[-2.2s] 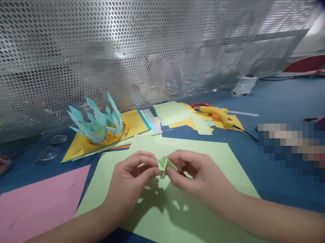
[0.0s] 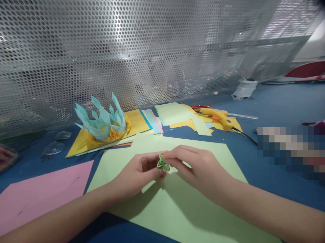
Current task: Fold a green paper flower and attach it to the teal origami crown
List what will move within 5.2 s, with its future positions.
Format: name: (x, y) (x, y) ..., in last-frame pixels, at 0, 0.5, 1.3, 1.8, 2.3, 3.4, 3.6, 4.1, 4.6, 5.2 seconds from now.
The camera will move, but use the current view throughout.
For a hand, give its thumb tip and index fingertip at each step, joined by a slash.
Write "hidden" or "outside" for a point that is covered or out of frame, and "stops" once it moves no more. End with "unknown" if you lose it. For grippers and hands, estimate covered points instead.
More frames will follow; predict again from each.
small green paper flower: (162, 164) (158, 183) (159, 163) (158, 166) (161, 163) (164, 165) (162, 170) (163, 172) (167, 167) (167, 166)
left hand: (169, 171)/(177, 161) (154, 177)/(167, 183) (153, 169)/(164, 149) (157, 172)/(171, 160) (160, 161)/(159, 154) (167, 158)/(175, 167) (167, 160)/(166, 181) (168, 159)/(159, 180) (169, 165)/(174, 158) (175, 167)/(168, 173)
right hand: (170, 159)/(163, 163) (168, 175)/(161, 187) (165, 164)/(167, 173) (170, 172)/(166, 183) (171, 165)/(167, 173) (173, 167)/(167, 173) (172, 171)/(165, 176) (171, 172)/(172, 180) (178, 167)/(177, 176) (176, 166)/(174, 176)

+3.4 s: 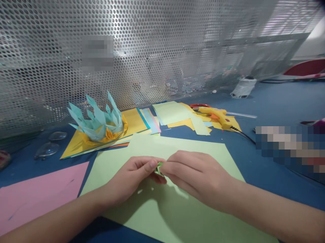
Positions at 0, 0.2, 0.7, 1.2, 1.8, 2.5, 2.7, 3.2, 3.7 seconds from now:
small green paper flower: (160, 167) (158, 173) (159, 175) (163, 169) (163, 168) (161, 176) (159, 175) (159, 171) (159, 166)
left hand: (163, 160)/(171, 169) (163, 162)/(162, 184) (165, 161)/(155, 183) (166, 167)/(171, 159) (171, 169)/(165, 176) (165, 164)/(157, 189) (163, 161)/(160, 187) (162, 160)/(164, 179) (162, 159)/(167, 167)
right hand: (169, 170)/(163, 176) (168, 174)/(161, 179) (168, 175)/(169, 182) (175, 169)/(173, 179) (173, 168)/(171, 179) (171, 173)/(170, 185) (170, 172)/(168, 185) (170, 175)/(165, 182) (168, 163)/(164, 161)

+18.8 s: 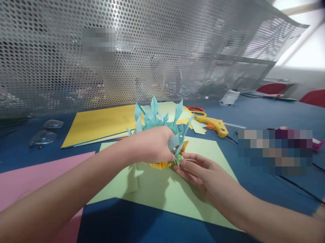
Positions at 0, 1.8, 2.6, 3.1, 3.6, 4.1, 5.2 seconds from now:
small green paper flower: (179, 160) (178, 152) (177, 152) (180, 147) (191, 139) (194, 138) (211, 141)
teal origami crown: (159, 135) (160, 134) (160, 133) (160, 130) (168, 126) (170, 124) (168, 108)
left hand: (175, 160)/(172, 160) (178, 155)/(174, 154) (178, 153)/(174, 151) (178, 146)/(172, 138) (193, 139)/(192, 134) (204, 138)/(203, 130) (208, 148)/(195, 129)
right hand: (179, 157)/(182, 157) (176, 157)/(178, 152) (178, 158)/(175, 152) (181, 151)/(178, 143) (196, 144)/(192, 132) (203, 143)/(197, 134) (218, 149)/(222, 136)

